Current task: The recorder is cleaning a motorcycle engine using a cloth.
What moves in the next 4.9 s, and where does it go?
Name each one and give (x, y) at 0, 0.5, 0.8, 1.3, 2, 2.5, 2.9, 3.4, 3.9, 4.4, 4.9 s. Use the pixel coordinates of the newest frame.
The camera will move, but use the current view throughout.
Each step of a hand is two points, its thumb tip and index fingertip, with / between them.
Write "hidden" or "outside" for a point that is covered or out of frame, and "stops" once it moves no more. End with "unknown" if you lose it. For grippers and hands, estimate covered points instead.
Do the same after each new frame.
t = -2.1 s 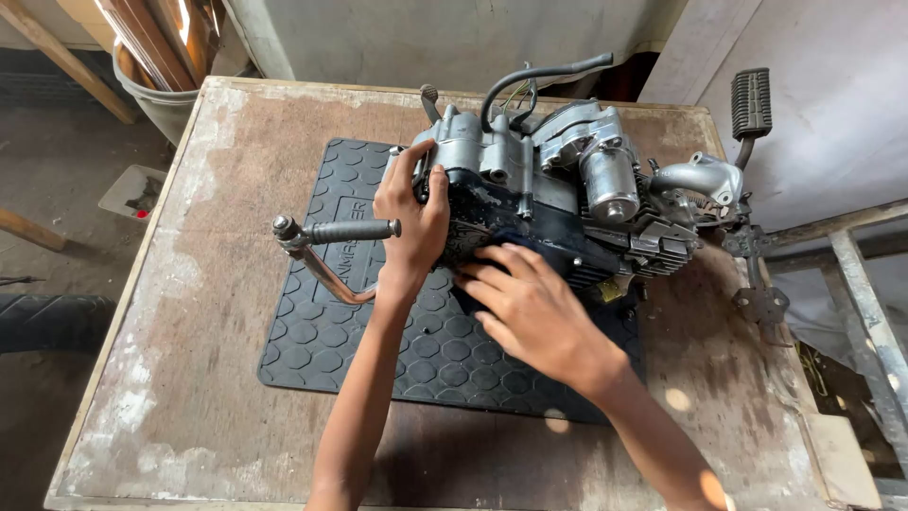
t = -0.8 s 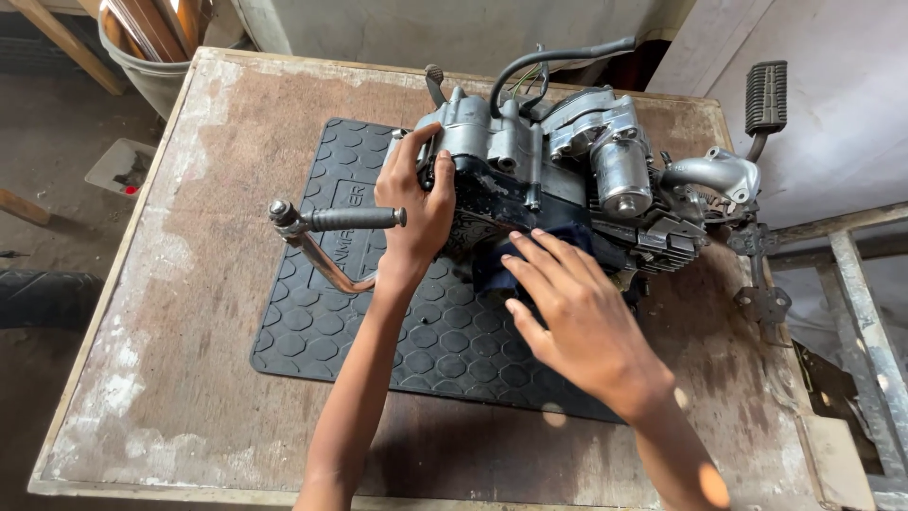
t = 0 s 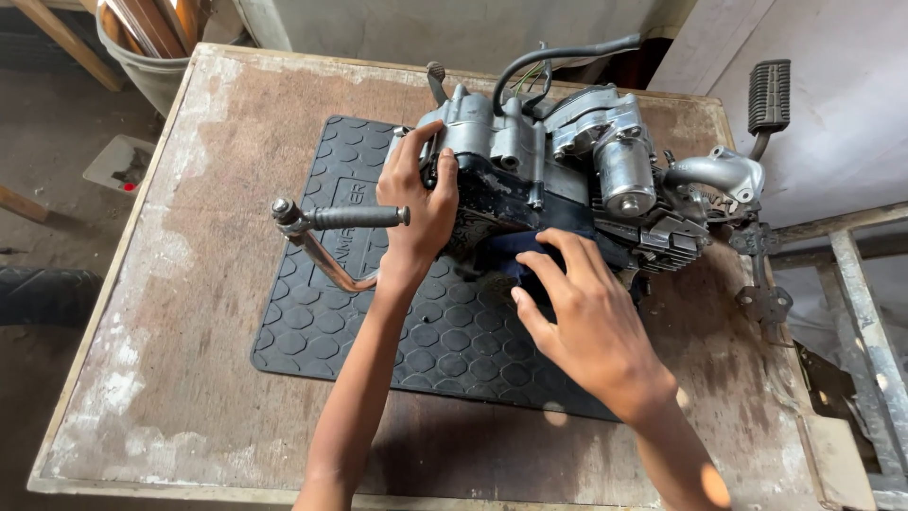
dark blue cloth: (516, 251) (514, 244) (524, 263) (497, 251) (504, 265) (499, 259) (499, 261) (504, 254) (519, 247) (511, 260) (509, 248)
right hand: (520, 293)/(522, 261) (465, 300)/(464, 270) (506, 284)/(505, 244) (462, 303)/(470, 275) (488, 292)/(492, 251) (484, 292)/(484, 261) (490, 283)/(490, 253) (483, 286)/(480, 268) (456, 306)/(454, 283) (517, 272)/(512, 248) (449, 300)/(450, 277)

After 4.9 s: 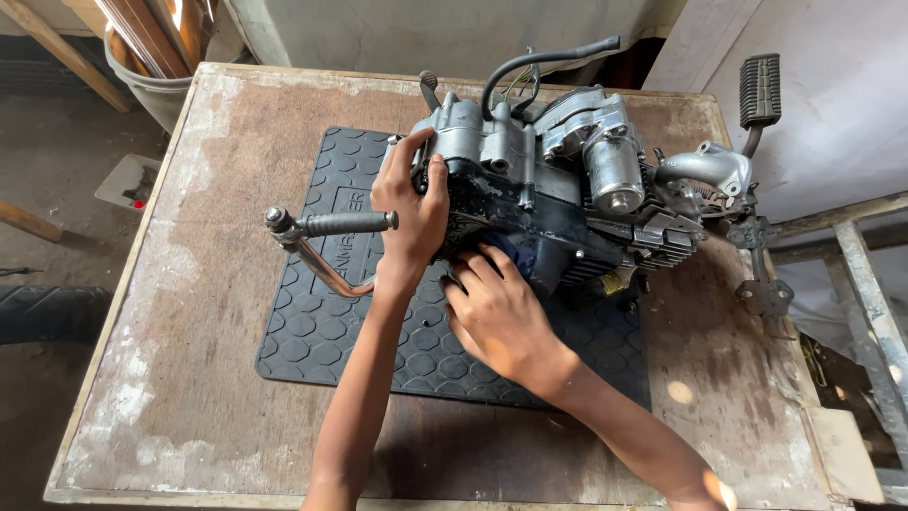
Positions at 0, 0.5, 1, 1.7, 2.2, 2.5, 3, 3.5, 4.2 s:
dark blue cloth: (505, 253) (498, 263) (501, 251) (537, 256) (496, 254) (515, 273) (508, 261) (535, 269) (519, 249)
right hand: (447, 306)/(447, 284) (502, 272)/(498, 244) (445, 303)/(442, 283) (551, 272)/(551, 246) (469, 311)/(469, 283) (515, 303)/(501, 271) (492, 309)/(480, 271) (537, 299)/(525, 265) (503, 312)/(488, 279)

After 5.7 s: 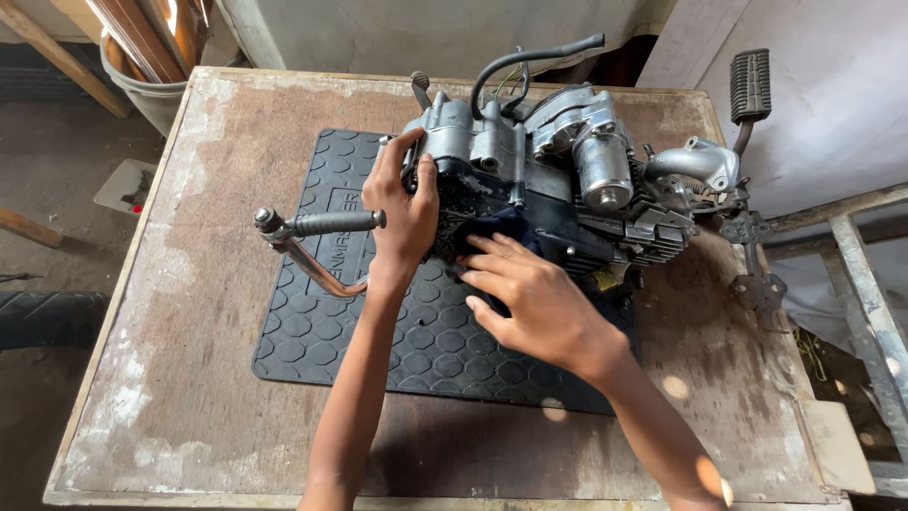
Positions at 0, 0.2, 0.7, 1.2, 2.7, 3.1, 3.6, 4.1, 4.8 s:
dark blue cloth: (498, 241) (500, 240) (517, 246) (499, 247) (494, 229) (523, 216) (511, 209) (522, 216) (526, 223)
right hand: (468, 302)/(465, 279) (476, 303)/(472, 281) (478, 297)/(480, 274) (477, 316)/(469, 295) (491, 277)/(452, 282) (528, 258)/(475, 263) (520, 252)/(497, 238) (500, 269)/(485, 254) (497, 296)/(491, 270)

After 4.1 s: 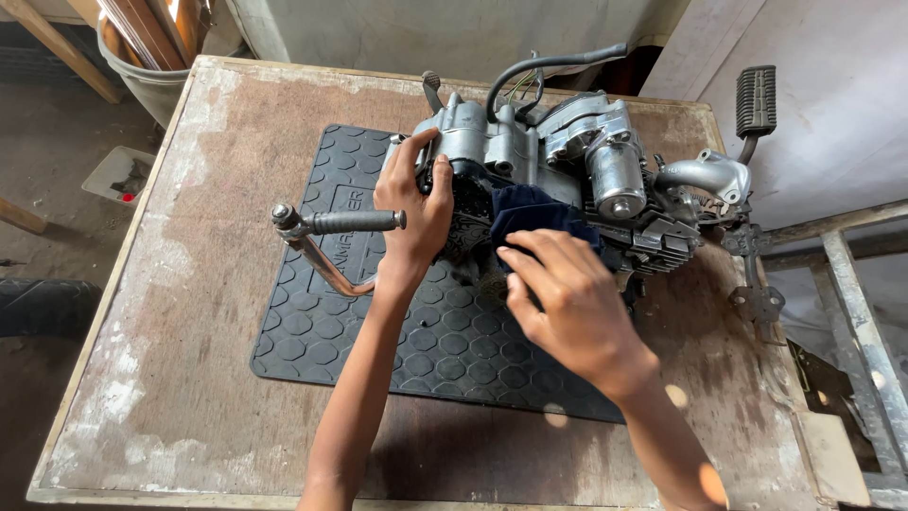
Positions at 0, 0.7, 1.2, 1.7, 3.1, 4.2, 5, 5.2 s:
dark blue cloth: (538, 220) (541, 227) (525, 234) (508, 239) (513, 239) (526, 234) stops
left hand: (441, 160)/(440, 134) (443, 160)/(442, 134) (443, 161)/(442, 134) (442, 161)/(441, 135) (445, 161)/(442, 134) (443, 162)/(442, 135) (445, 162)/(442, 137) (459, 165)/(445, 136)
right hand: (514, 273)/(499, 257) (510, 300)/(503, 274) (476, 298)/(465, 273) (464, 298)/(457, 278) (474, 313)/(468, 291) (506, 294)/(496, 270) (493, 288)/(483, 269) (469, 309)/(464, 289)

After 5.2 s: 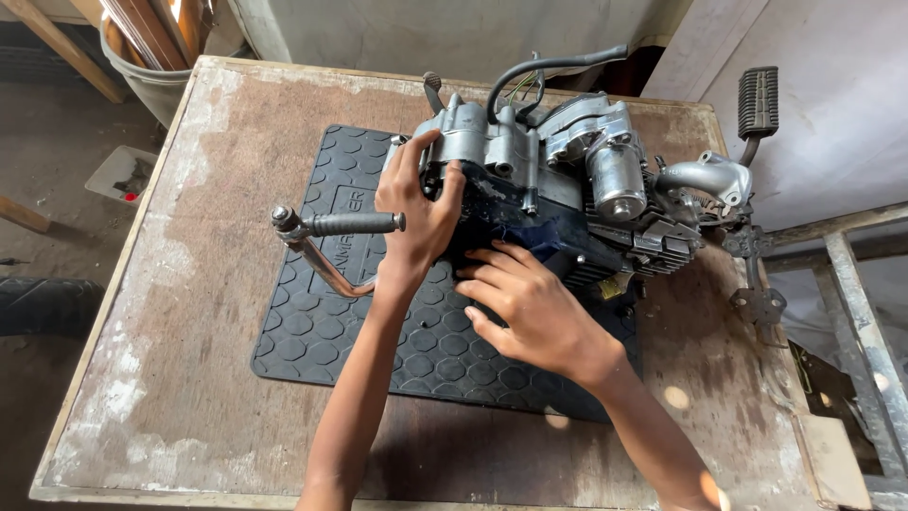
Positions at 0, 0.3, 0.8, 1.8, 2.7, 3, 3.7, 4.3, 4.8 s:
dark blue cloth: (522, 240) (524, 238) (526, 238) (518, 235) (506, 249) (525, 250) (504, 251) (493, 252) (495, 228)
left hand: (455, 165)/(441, 136) (487, 180)/(449, 133) (487, 182)/(452, 135) (470, 181)/(450, 133) (458, 163)/(448, 134) stops
right hand: (465, 308)/(459, 288) (505, 298)/(489, 274) (486, 311)/(474, 289) (496, 294)/(485, 269) (460, 309)/(454, 289) (513, 293)/(501, 273) (478, 298)/(464, 280) (479, 303)/(463, 268) (478, 289)/(478, 214)

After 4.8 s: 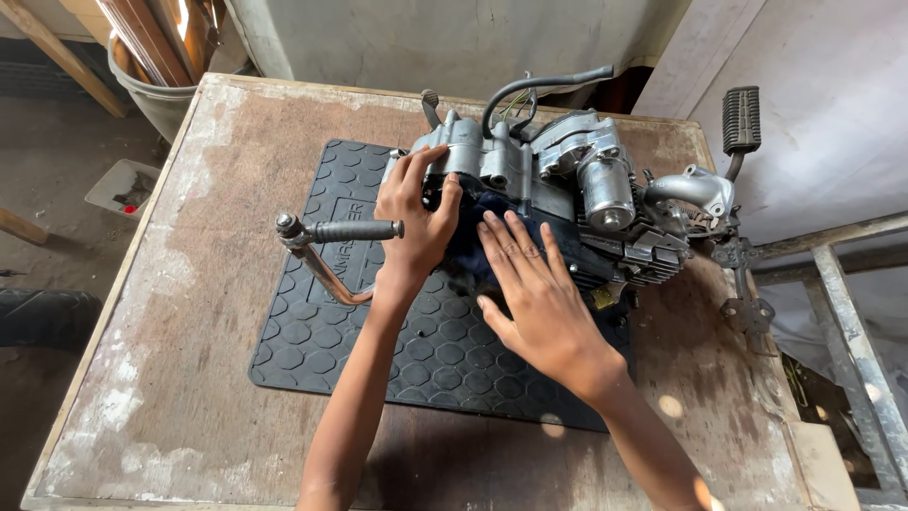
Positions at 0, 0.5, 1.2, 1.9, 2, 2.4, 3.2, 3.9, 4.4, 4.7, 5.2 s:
dark blue cloth: (497, 238) (508, 250) (513, 251) (484, 271) (482, 271) (506, 288) stops
right hand: (479, 298)/(480, 225) (494, 304)/(503, 238) (493, 304)/(505, 239) (460, 330)/(459, 283) (449, 332)/(453, 294) (497, 330)/(489, 286) (513, 322)/(491, 284) (505, 317)/(495, 283) (487, 329)/(474, 294) (497, 319)/(483, 280) (504, 332)/(484, 289)

